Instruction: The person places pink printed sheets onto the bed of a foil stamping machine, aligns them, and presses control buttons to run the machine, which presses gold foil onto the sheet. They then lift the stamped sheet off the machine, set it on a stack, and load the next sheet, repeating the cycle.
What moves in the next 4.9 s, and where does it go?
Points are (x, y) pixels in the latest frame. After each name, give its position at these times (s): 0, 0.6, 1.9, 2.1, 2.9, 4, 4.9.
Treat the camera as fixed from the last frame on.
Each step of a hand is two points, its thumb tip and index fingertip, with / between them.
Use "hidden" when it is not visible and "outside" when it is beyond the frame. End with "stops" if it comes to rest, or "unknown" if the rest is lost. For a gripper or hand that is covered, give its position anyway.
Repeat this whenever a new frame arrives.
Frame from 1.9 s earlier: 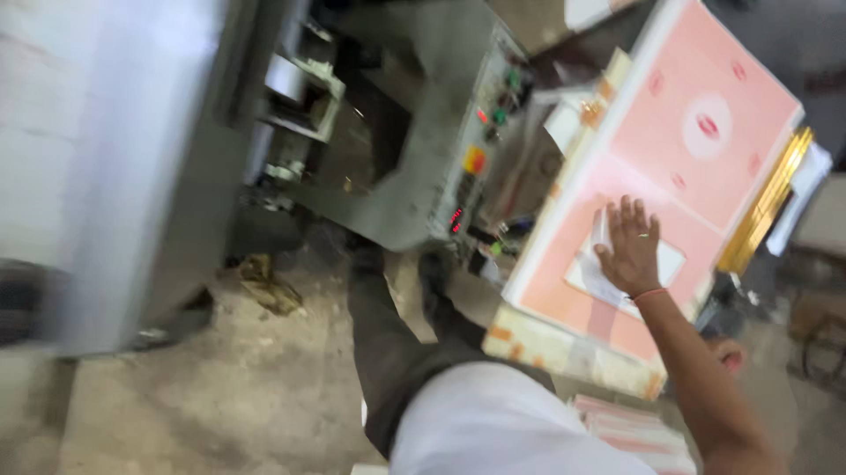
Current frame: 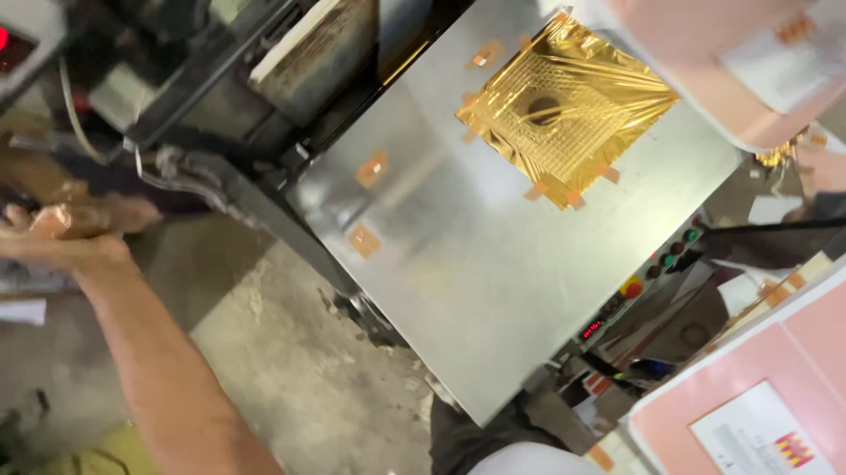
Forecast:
pink printed sheet: (793, 389) (827, 417) (785, 380) (790, 380) (779, 371) (796, 371) (807, 375)
left hand: outside (225, 257)/(198, 225) (528, 352)/(530, 318) (527, 348)/(529, 318) (523, 341)/(526, 321) (542, 348)/(533, 336) (547, 353)/(534, 342)

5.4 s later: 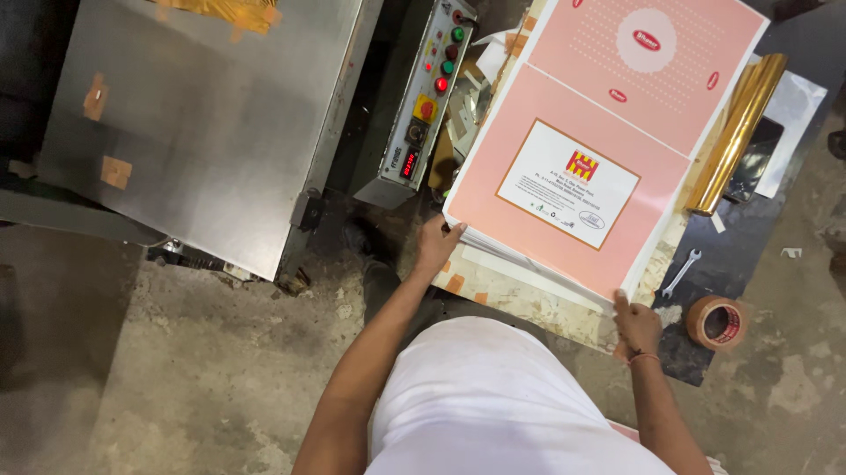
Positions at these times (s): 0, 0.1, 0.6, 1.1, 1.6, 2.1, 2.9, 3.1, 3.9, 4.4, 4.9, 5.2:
pink printed sheet: (608, 113) (609, 111) (613, 112) (610, 116) (635, 126) (507, 40) (371, 89) (337, 74) (202, 34) (202, 34) hidden hidden
left hand: (466, 223)/(454, 221) (461, 224)/(449, 216) (441, 233)/(419, 206) (464, 222)/(440, 188) (502, 204)/(519, 175) (349, 182)/(347, 159) (256, 235)/(247, 224) (247, 228)/(238, 218) (326, 351)/(310, 344) (348, 308)/(359, 297) (412, 268)/(413, 251) (401, 264)/(396, 245)
right hand: (621, 289)/(624, 311) (639, 283)/(643, 294) (522, 235)/(528, 236) (511, 182)/(512, 185) (610, 137)/(616, 126) outside (458, 73)/(439, 38) unknown

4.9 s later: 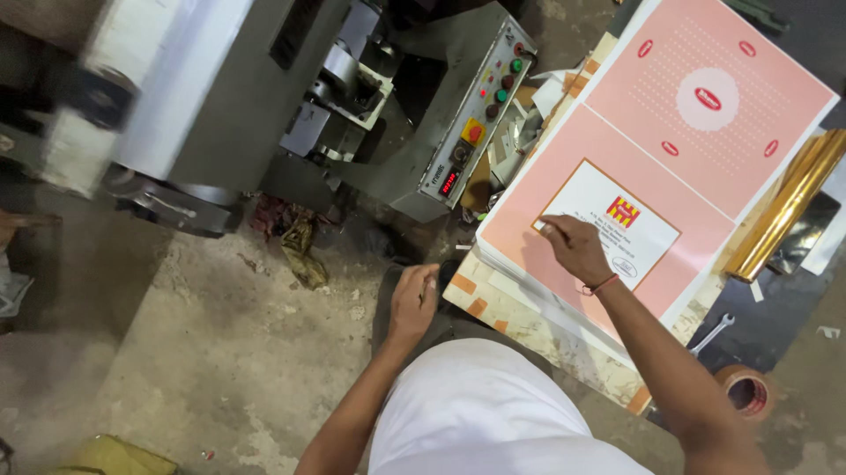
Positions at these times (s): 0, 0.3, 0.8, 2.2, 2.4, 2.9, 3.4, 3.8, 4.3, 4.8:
pink printed sheet: (658, 165) (659, 166) (657, 165) (417, 122) (394, 111) hidden hidden hidden outside hidden
pink printed sheet: hidden hidden hidden (632, 200) (632, 200) (632, 200) (653, 184) (663, 175) (611, 78) (438, 113)
left hand: (429, 283)/(432, 267) (418, 277)/(417, 258) (491, 242)/(469, 204) (277, 238)/(270, 220) (250, 213)/(237, 201) (136, 183)/(147, 170) (480, 265)/(467, 221) (527, 232)/(543, 214) (390, 205)/(400, 173) (291, 237)/(288, 216)
right hand: (550, 230)/(545, 223) (533, 261)/(536, 260) (525, 220)/(527, 221) (388, 70)/(386, 37) (481, 31)/(490, 21) (610, 263)/(604, 259) (530, 217)/(531, 220) (602, 168)/(607, 157) outside (395, 72)/(399, 39)

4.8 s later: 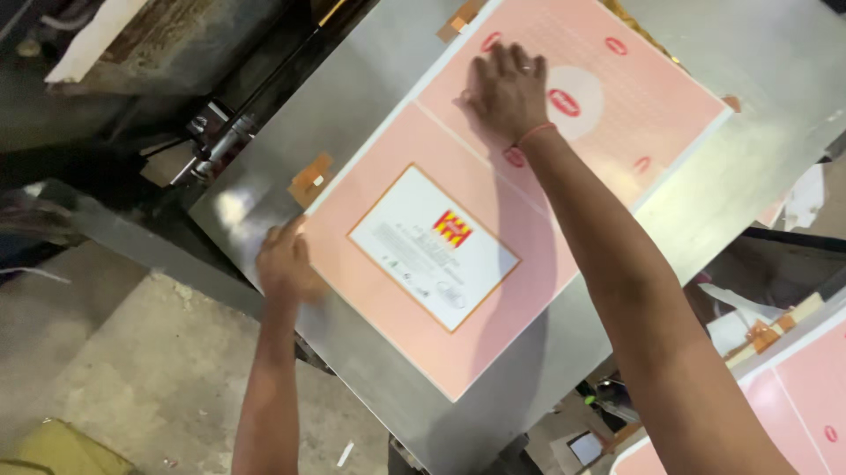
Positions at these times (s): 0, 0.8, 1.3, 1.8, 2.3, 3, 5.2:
pink printed sheet: (509, 178) hidden hidden hidden (619, 7) hidden hidden
pink printed sheet: (793, 422) (793, 422) (710, 334) (718, 326) (697, 226) (458, 168) hidden
pink printed sheet: hidden hidden hidden hidden (712, 467) (712, 467) (646, 200)
left hand: (303, 240)/(306, 216) (194, 227)/(190, 204) (494, 310)/(494, 268) (557, 322)/(584, 313) (407, 255)/(421, 229) (256, 215)/(253, 193) (391, 238)/(400, 216)
right hand: (469, 102)/(484, 69) (596, 359)/(593, 355) (542, 288)/(545, 292) (692, 262)/(717, 251) (697, 106)/(746, 42) (528, 117)/(539, 96) (596, 104)/(620, 60)

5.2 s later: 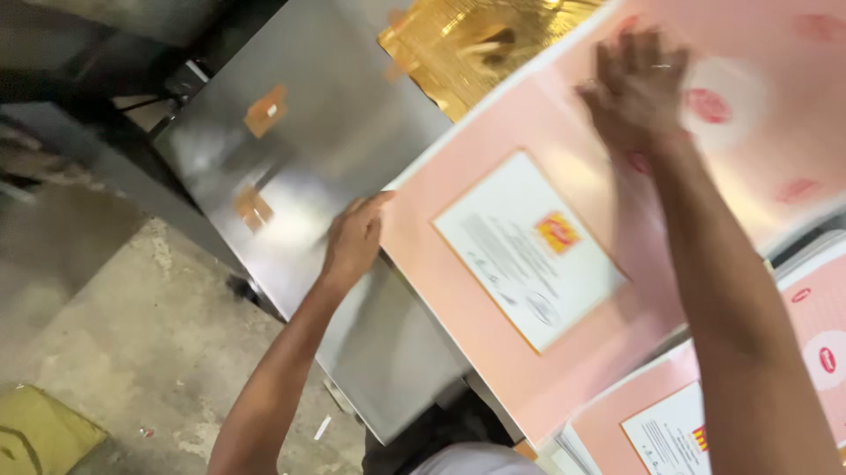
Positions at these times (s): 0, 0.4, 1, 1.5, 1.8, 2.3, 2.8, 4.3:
pink printed sheet: (621, 178) (471, 172) hidden hidden hidden outside hidden hidden
pink printed sheet: (687, 416) (687, 416) (687, 416) (734, 389) (714, 362) outside (571, 180) hidden
pink printed sheet: hidden hidden hidden hidden hidden (771, 382) (771, 382) (667, 297)
left hand: (376, 216)/(386, 195) (260, 227)/(264, 203) (71, 106)/(104, 86) (481, 310)/(489, 264) (488, 295)/(494, 257) (521, 330)/(556, 317) (353, 202)/(359, 181) (494, 292)/(492, 248)

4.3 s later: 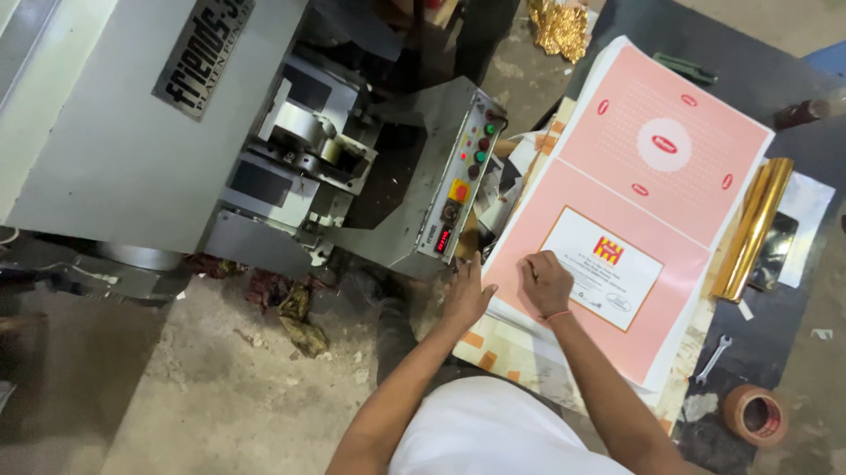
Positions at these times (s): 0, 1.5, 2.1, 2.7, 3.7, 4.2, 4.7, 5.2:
pink printed sheet: (632, 208) (460, 167) (287, 152) (287, 152) (287, 152) hidden hidden hidden
pink printed sheet: hidden (479, 160) (479, 160) (648, 217) (521, 133) (399, 152) (279, 132) (203, 79)
left hand: (496, 290)/(475, 253) (309, 293)/(304, 270) (159, 269)/(151, 258) (437, 292)/(436, 262) (417, 269)/(424, 239) (296, 299)/(293, 278) (214, 234)/(185, 216) (16, 213)/(3, 173)
right hand: (521, 261)/(527, 262) (384, 131)/(384, 101) (555, 84)/(570, 86) (550, 311)/(551, 310) (589, 66)/(612, 10) (383, 125)/(383, 101) (370, 138)/(355, 106) (385, 34)/(373, 27)

